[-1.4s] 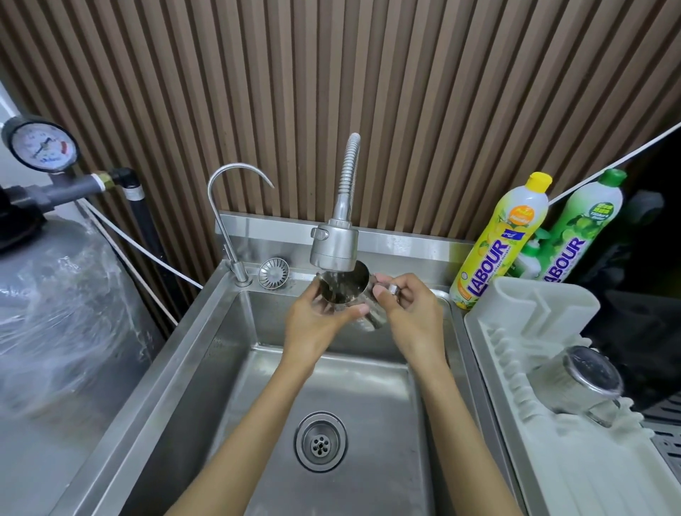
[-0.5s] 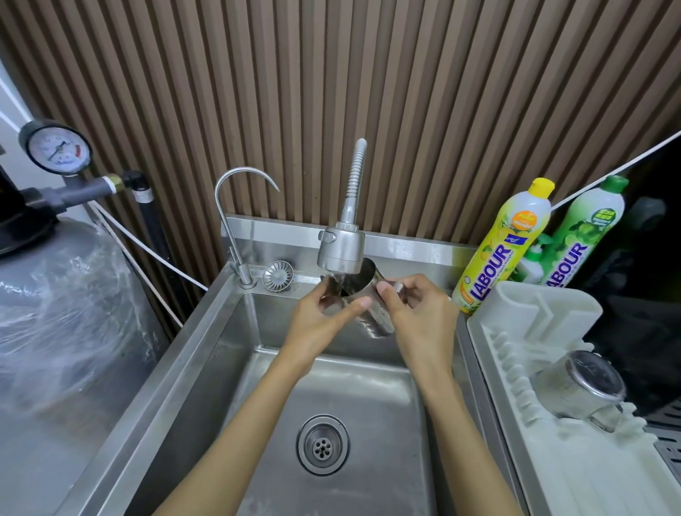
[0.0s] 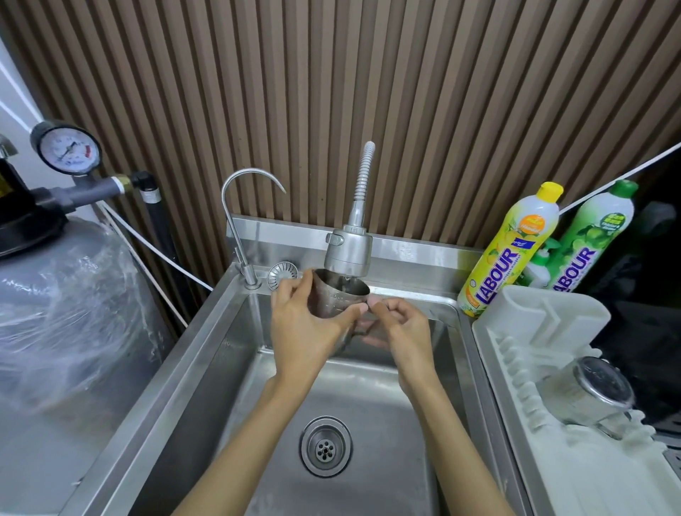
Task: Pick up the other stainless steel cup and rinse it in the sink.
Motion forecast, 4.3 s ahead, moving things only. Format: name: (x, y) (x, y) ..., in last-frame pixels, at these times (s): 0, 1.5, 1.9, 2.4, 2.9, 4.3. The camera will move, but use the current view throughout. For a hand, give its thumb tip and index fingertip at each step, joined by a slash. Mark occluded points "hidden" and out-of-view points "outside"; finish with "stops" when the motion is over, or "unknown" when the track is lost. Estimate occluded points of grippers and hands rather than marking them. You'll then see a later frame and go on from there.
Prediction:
stainless steel cup with handle: (337, 303) (350, 282) (334, 307) (350, 284) (338, 319) (370, 302)
left hand: (370, 307)/(315, 267) (374, 305)/(343, 255) (370, 294)/(333, 278) (368, 315)/(351, 274) (369, 304)/(346, 283) (374, 318)/(361, 286)
right hand: (368, 298)/(370, 312) (379, 288)/(392, 297) (367, 287)/(377, 305) (380, 291)/(389, 299) (368, 295)/(372, 312) (388, 288)/(395, 295)

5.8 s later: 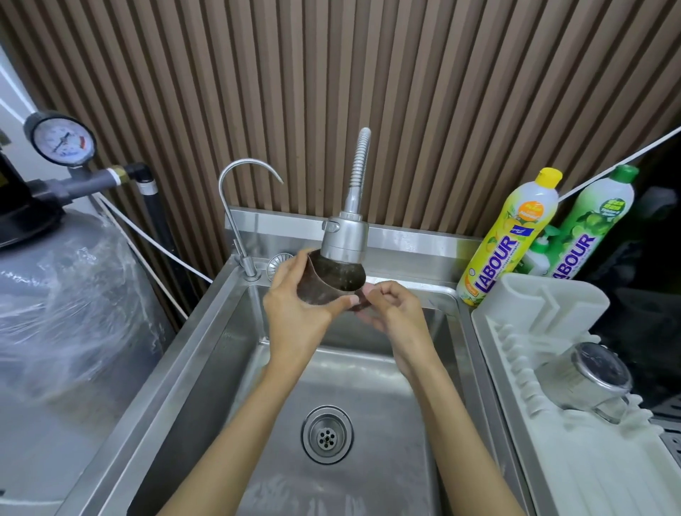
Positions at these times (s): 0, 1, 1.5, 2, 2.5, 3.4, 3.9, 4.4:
stainless steel cup with handle: (330, 283) (328, 273) (363, 316) (339, 277) (361, 317) (337, 308) (360, 275) (326, 283)
left hand: (362, 298)/(324, 252) (357, 290)/(323, 235) (370, 297)/(357, 290) (364, 298)/(325, 249) (378, 295)/(362, 285) (363, 287)/(343, 271) (362, 302)/(350, 264) (363, 283)/(326, 252)
right hand: (363, 285)/(366, 296) (363, 279)/(369, 289) (381, 273)/(397, 293) (371, 286)/(375, 295) (383, 274)/(397, 298) (367, 283)/(378, 300) (382, 281)/(391, 286) (361, 284)/(365, 293)

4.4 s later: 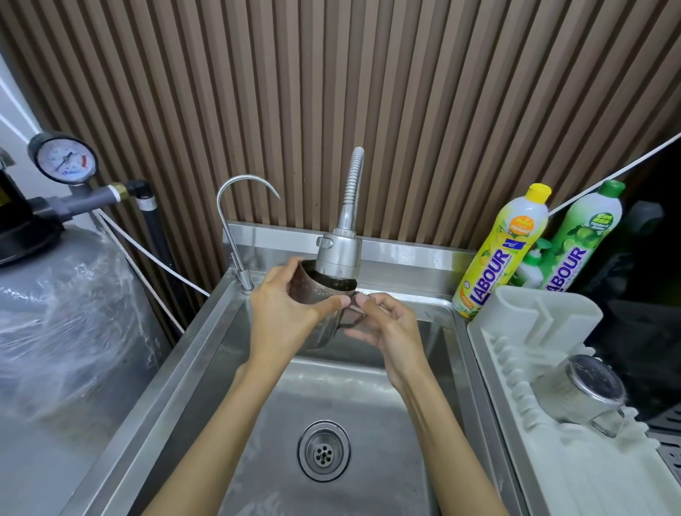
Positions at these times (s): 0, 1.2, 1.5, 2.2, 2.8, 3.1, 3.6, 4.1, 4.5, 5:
stainless steel cup with handle: (320, 298) (368, 309) (342, 319) (337, 309) (337, 295) (331, 304) (354, 295) (331, 300) (357, 309) (329, 297)
left hand: (357, 298)/(320, 267) (336, 364)/(337, 353) (355, 344)/(344, 325) (355, 327)/(314, 271) (355, 321)/(320, 273) (349, 322)/(310, 266) (366, 317)/(348, 282) (357, 315)/(306, 263) (370, 319)/(352, 287) (359, 312)/(307, 256)
right hand: (355, 298)/(360, 307) (353, 339)/(343, 329) (363, 315)/(370, 315) (367, 311)/(373, 321) (366, 304)/(376, 312) (360, 311)/(363, 323) (376, 285)/(384, 295) (367, 301)/(363, 312) (374, 285)/(385, 297) (362, 301)/(359, 309)

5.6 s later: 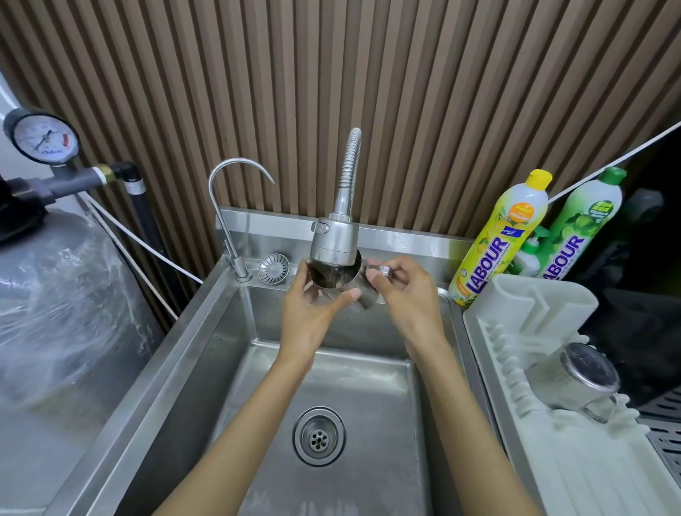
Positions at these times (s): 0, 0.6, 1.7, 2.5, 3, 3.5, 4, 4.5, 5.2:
stainless steel cup with handle: (342, 279) (341, 321) (358, 307) (343, 321) (325, 271) (353, 311) (313, 271) (349, 319) (319, 280)
left hand: (360, 296)/(332, 264) (362, 297)/(340, 293) (366, 296)/(354, 292) (358, 305)/(340, 299) (354, 294)/(311, 244) (355, 310)/(346, 291) (345, 291)/(306, 241) (353, 301)/(344, 295) (348, 293)/(305, 249)
right hand: (370, 269)/(378, 277) (371, 287)/(378, 302) (371, 266)/(384, 285) (369, 286)/(374, 301) (359, 283)/(364, 286) (366, 280)/(378, 293) (349, 281)/(353, 287) (364, 277)/(379, 295) (348, 289)/(353, 296)

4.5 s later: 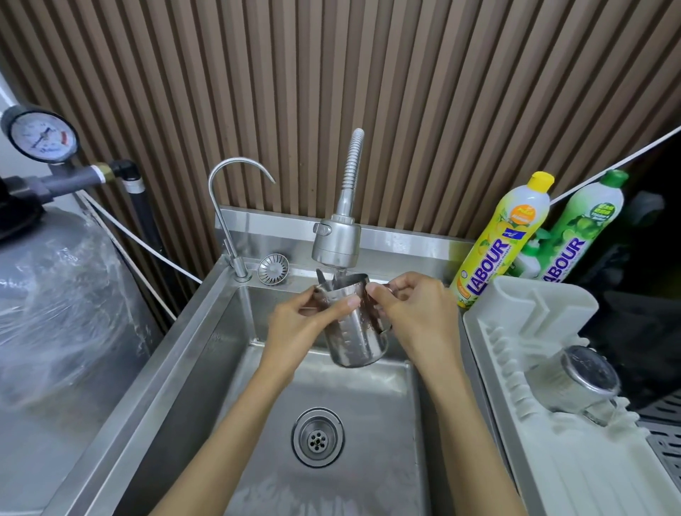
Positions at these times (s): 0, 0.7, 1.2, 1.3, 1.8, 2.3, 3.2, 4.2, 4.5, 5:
stainless steel cup with handle: (350, 321) (321, 282) (368, 302) (359, 285) (324, 286) (360, 291) (356, 309) (347, 311) (350, 275) (330, 315)
left hand: (355, 303)/(345, 297) (350, 295)/(306, 250) (370, 306)/(361, 287) (369, 302)/(353, 271) (365, 295)/(311, 255) (366, 303)/(357, 276) (364, 281)/(345, 284) (348, 293)/(338, 284) (358, 297)/(336, 261) (359, 283)/(334, 281)
right hand: (366, 278)/(381, 297) (350, 290)/(354, 297) (379, 272)/(394, 282) (380, 275)/(391, 281) (354, 291)/(354, 301) (375, 271)/(385, 281) (381, 261)/(388, 282) (366, 273)/(376, 291) (377, 271)/(385, 279) (361, 286)/(369, 302)

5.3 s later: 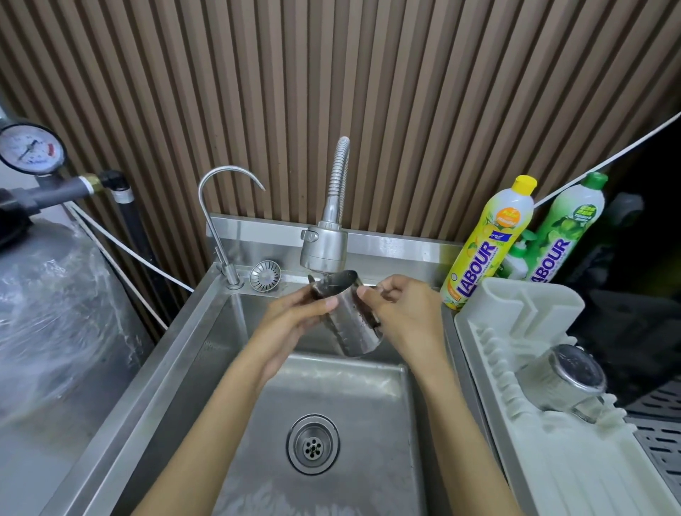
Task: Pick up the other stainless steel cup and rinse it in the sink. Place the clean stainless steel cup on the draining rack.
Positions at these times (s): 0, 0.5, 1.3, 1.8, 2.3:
stainless steel cup with handle: (347, 313) (312, 340) (502, 344) (624, 425) (600, 431)
left hand: (343, 310)/(342, 291) (296, 311)/(316, 336) (508, 385)/(483, 326) (568, 425)/(612, 392) (518, 404)/(535, 371)
right hand: (358, 284)/(372, 302) (322, 334)/(313, 320) (484, 356)/(529, 321) (591, 430)/(649, 405) (559, 431)/(616, 419)

